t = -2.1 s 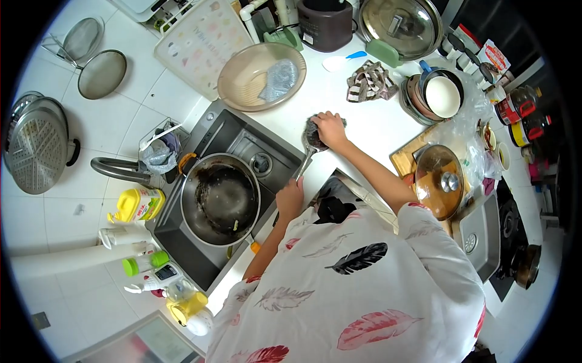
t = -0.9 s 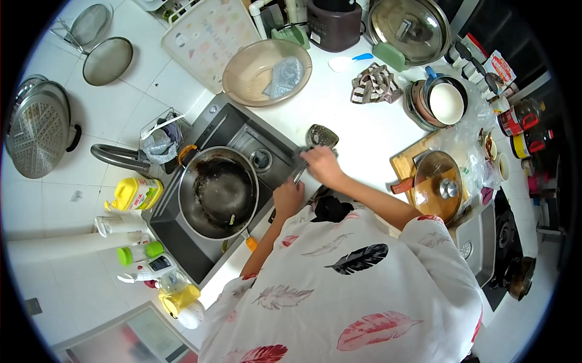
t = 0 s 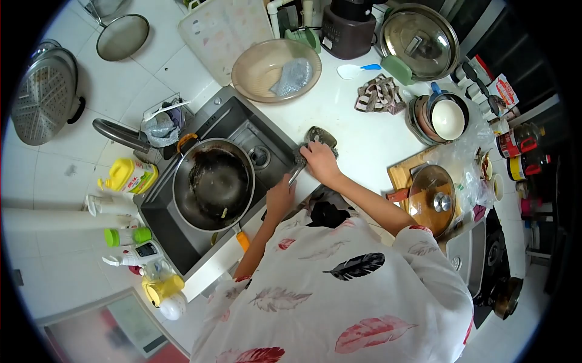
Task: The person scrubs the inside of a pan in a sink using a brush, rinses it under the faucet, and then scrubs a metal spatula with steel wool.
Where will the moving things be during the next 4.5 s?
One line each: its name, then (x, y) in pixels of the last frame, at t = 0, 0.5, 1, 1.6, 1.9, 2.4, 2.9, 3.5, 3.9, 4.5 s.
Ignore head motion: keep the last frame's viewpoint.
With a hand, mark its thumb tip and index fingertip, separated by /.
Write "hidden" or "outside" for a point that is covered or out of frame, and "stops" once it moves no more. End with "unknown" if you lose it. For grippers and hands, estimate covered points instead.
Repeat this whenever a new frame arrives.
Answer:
metal spatula: (297, 172) (306, 161) stops
gray steel wool scrubbing cloth: (307, 152) (320, 135) (341, 140) (339, 140) (322, 125) (342, 137) (354, 129) (350, 144) (328, 130) (347, 141)
left hand: (295, 183)/(289, 179) (296, 183)/(292, 173) (297, 182)/(295, 169) stops
right hand: (308, 161)/(303, 154) (324, 136)/(316, 130) (343, 146)/(339, 138) (342, 142)/(338, 136) (321, 126)/(314, 123) (344, 144)/(335, 136) (352, 122)/(351, 112) (353, 152)/(347, 143) (327, 129)/(323, 123) (345, 149)/(341, 142)

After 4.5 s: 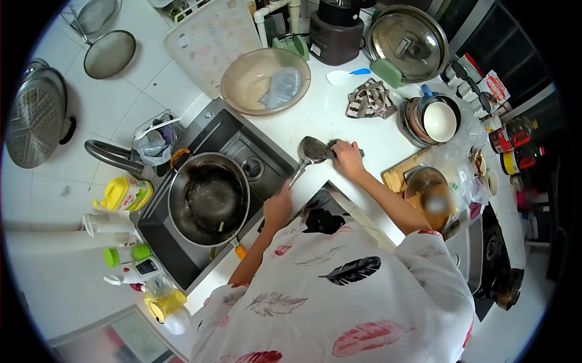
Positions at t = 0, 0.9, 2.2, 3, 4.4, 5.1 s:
gray steel wool scrubbing cloth: (339, 150) (337, 155) (336, 127) (348, 146) (316, 152) (313, 149)
right hand: (337, 158)/(333, 151) (334, 162)/(334, 153) (329, 123)/(327, 113) (341, 140)/(343, 119) (320, 160)/(320, 148) (314, 157)/(318, 147)

